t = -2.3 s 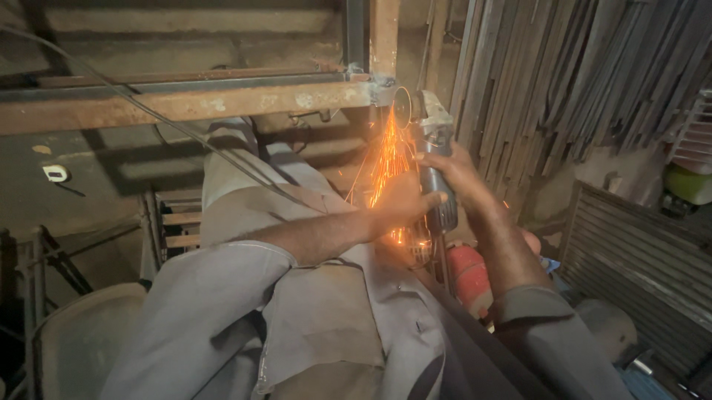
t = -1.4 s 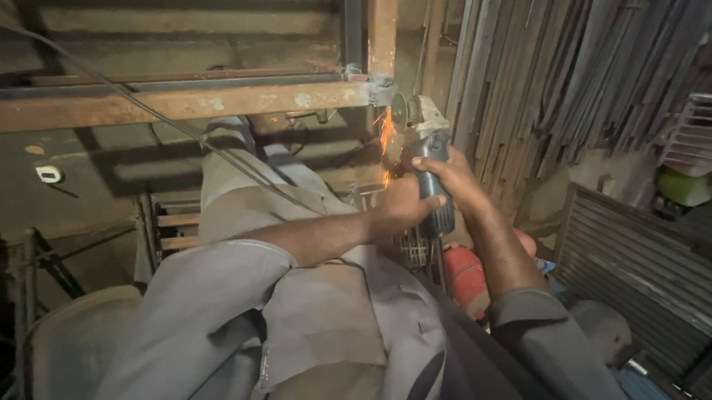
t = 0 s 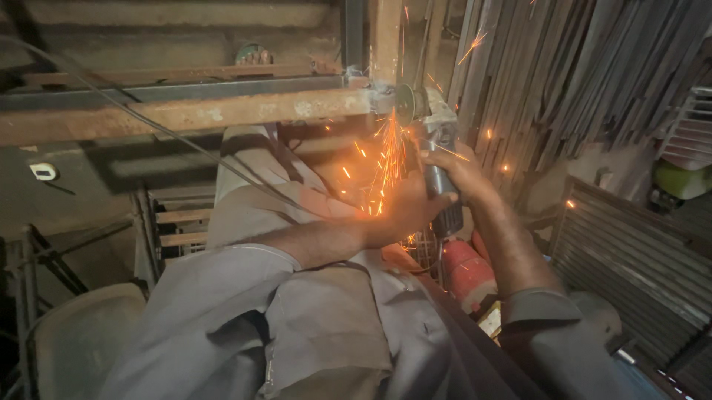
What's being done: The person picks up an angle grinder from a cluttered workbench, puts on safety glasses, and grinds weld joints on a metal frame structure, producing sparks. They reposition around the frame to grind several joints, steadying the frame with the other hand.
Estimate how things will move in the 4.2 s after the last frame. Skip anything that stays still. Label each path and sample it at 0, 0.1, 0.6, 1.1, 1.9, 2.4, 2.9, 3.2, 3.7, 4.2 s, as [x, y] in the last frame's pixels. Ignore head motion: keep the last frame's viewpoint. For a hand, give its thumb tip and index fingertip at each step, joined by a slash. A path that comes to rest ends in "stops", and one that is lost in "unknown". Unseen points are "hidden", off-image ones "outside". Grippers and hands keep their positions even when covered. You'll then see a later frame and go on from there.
left hand: [454, 198]/[444, 189] [453, 199]/[442, 185] [452, 195]/[441, 179] [452, 196]/[447, 182] [446, 212]/[425, 187] [448, 207]/[436, 192] [451, 203]/[438, 179] [450, 204]/[432, 184] [452, 200]/[442, 193] [449, 201]/[444, 196]
right hand: [425, 155]/[426, 149] [425, 154]/[427, 147] [425, 150]/[426, 144] [427, 151]/[428, 142] [421, 171]/[425, 162] [421, 164]/[426, 154] [423, 158]/[426, 151] stops

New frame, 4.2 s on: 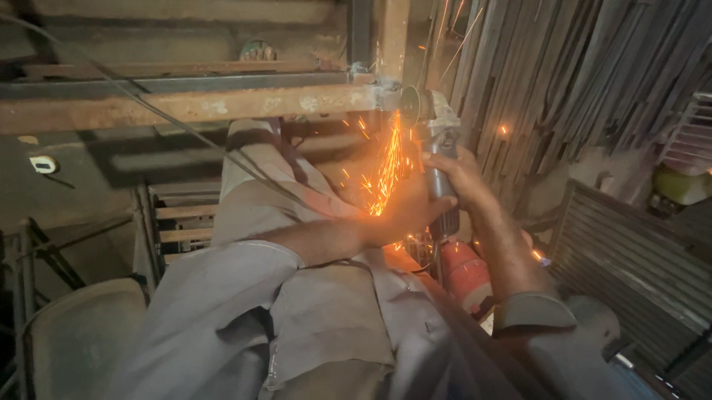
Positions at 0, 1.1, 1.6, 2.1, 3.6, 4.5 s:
left hand: [450, 201]/[446, 196] [454, 213]/[430, 187] [454, 216]/[431, 187] [457, 209]/[439, 189] [458, 205]/[449, 184] [459, 202]/[446, 182]
right hand: [428, 156]/[429, 149] [427, 173]/[438, 156] [425, 176]/[431, 161] [427, 169]/[430, 152] [429, 166]/[437, 149] [428, 162]/[431, 146]

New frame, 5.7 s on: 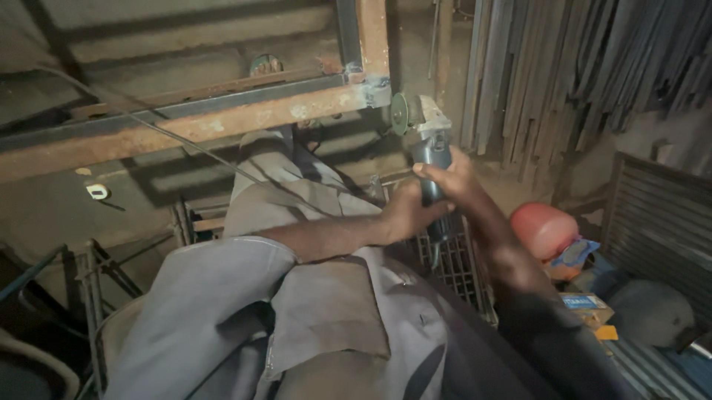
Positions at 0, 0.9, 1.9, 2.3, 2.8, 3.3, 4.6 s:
angle grinder: [433, 166] [394, 160] [310, 136] [329, 141] [322, 159] [329, 132] [438, 162]
grinder power cord: [172, 136] [172, 136] [172, 136] [172, 136] [172, 136] [172, 136] [181, 124]
left hand: [451, 207]/[439, 194] [376, 204]/[376, 155] [281, 174]/[287, 136] [306, 183]/[315, 129] [287, 193]/[298, 131] [298, 189]/[290, 140] [123, 72]/[77, 52]
right hand: [421, 167]/[423, 152] [390, 156]/[385, 150] [305, 139]/[311, 129] [322, 141]/[324, 131] [296, 182]/[323, 155] [352, 126]/[321, 115] [461, 154]/[449, 137]

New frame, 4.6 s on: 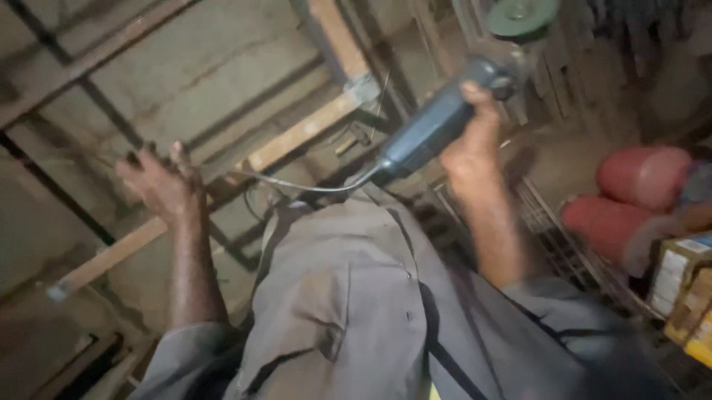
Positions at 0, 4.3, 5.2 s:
grinder power cord: [228, 171] hidden outside

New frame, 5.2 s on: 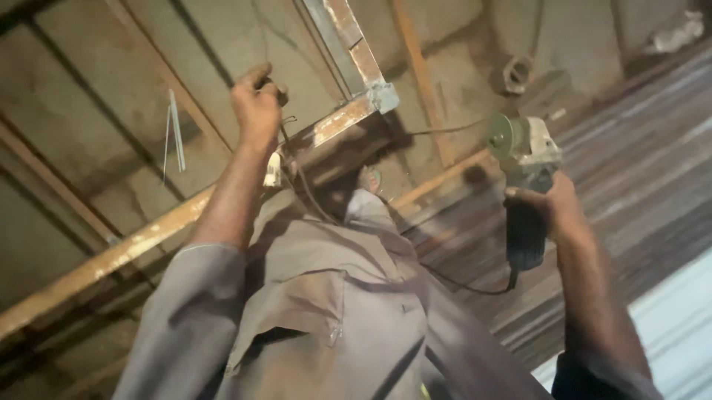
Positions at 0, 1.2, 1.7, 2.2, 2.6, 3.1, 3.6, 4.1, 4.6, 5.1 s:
angle grinder: [526, 193] [454, 135] [451, 129] [451, 127] [451, 126] [452, 128] stops
left hand: [272, 86]/[269, 67] [483, 167]/[464, 157] [479, 162]/[459, 143] [477, 159]/[454, 145] [479, 158]/[456, 143] [480, 158]/[461, 140] [482, 157]/[458, 139] stops
right hand: [512, 191]/[514, 176] [438, 136]/[440, 130] [436, 129]/[441, 122] [435, 127]/[440, 120] [434, 126]/[439, 121] [436, 127]/[439, 116] [436, 125]/[440, 115] [438, 122]/[444, 107] [439, 123]/[444, 112] [441, 127]/[446, 116]

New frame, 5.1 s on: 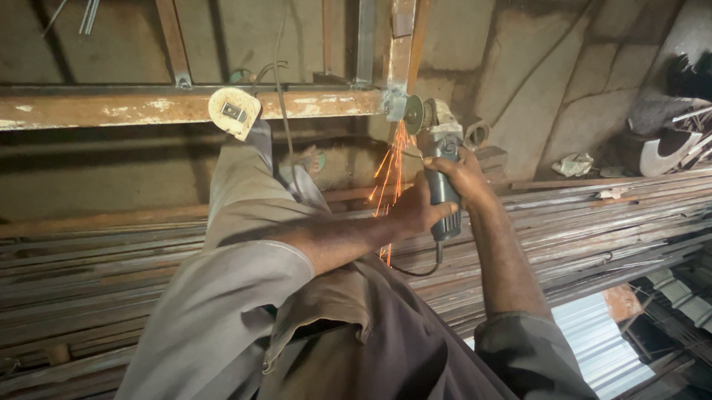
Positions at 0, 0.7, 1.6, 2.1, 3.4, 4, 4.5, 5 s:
left hand: [454, 208]/[430, 176] [453, 221]/[431, 186] [457, 213]/[437, 175] [455, 214]/[432, 177] [466, 203]/[446, 170] [460, 207]/[440, 171] [462, 204]/[446, 183] [464, 198]/[445, 166]
right hand: [430, 162]/[435, 152] [429, 176]/[431, 169] [432, 168]/[435, 160] [431, 167]/[433, 162] [438, 155]/[441, 145] [432, 161]/[435, 155] [434, 156]/[437, 150] [435, 152]/[438, 147]

